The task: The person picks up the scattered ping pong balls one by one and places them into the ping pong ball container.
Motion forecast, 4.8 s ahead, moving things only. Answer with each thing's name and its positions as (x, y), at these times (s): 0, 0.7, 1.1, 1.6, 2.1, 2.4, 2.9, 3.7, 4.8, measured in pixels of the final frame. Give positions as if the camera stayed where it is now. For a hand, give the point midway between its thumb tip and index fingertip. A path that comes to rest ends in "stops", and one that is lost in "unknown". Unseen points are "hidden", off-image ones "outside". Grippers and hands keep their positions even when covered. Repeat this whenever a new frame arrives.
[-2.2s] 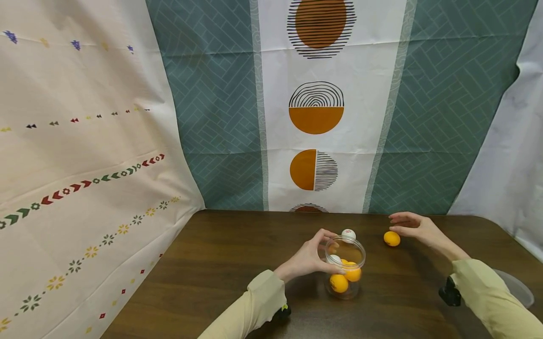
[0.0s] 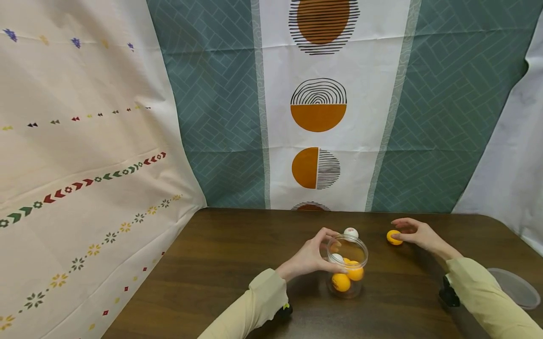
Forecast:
orange ping pong ball: (395, 237) (395, 237) (394, 237) (395, 237) (395, 236) (395, 234) (391, 233) (380, 228) (365, 223)
right hand: (392, 229) (389, 231) (389, 232) (389, 236) (391, 234) (391, 232) (388, 231) (376, 227) (361, 222)

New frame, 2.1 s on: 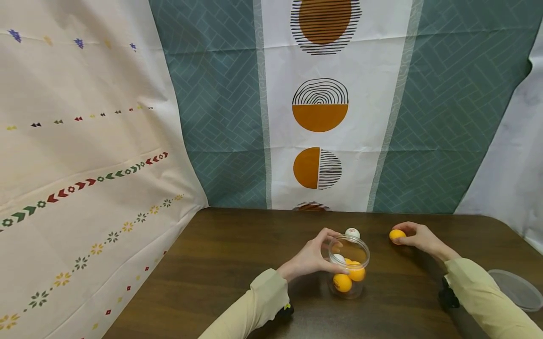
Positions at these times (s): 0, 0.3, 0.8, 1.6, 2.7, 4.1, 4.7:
orange ping pong ball: (397, 236) (396, 235) (392, 233) (382, 229) (366, 223) (356, 226) (356, 231)
right hand: (393, 235) (392, 233) (390, 231) (377, 227) (363, 223) (353, 226) (353, 230)

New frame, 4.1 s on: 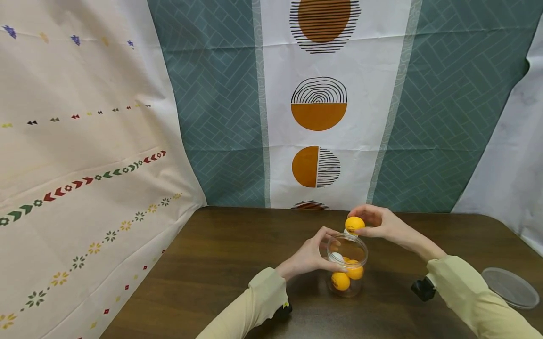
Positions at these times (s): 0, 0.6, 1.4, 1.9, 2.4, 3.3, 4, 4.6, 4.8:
orange ping pong ball: (355, 225) (354, 230) (355, 231) (350, 250) stops

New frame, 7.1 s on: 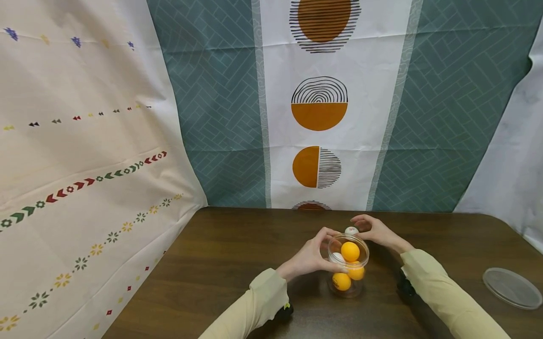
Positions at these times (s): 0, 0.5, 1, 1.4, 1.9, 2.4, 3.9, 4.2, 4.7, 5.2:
white ping pong ball: (351, 233) (351, 233) (351, 233) (351, 233) (352, 233) (355, 230) (356, 224) (354, 221) stops
right hand: (352, 229) (350, 229) (348, 230) (348, 231) (348, 233) (351, 230) (352, 223) (350, 220) stops

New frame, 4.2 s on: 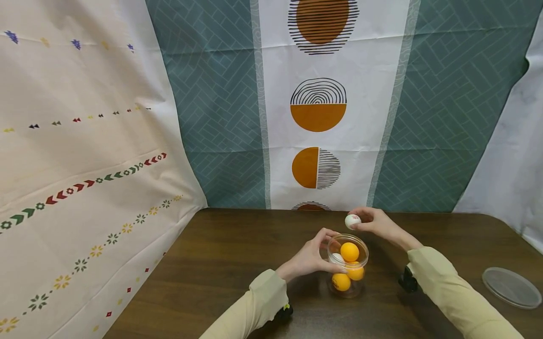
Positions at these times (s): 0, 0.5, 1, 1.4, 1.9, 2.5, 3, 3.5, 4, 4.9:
white ping pong ball: (353, 221) (352, 219) (353, 218) (352, 217) (352, 219) (350, 225) (350, 232) (351, 235) (351, 236) (346, 266)
right hand: (350, 221) (348, 219) (349, 217) (350, 217) (349, 218) (348, 226) (347, 231) stops

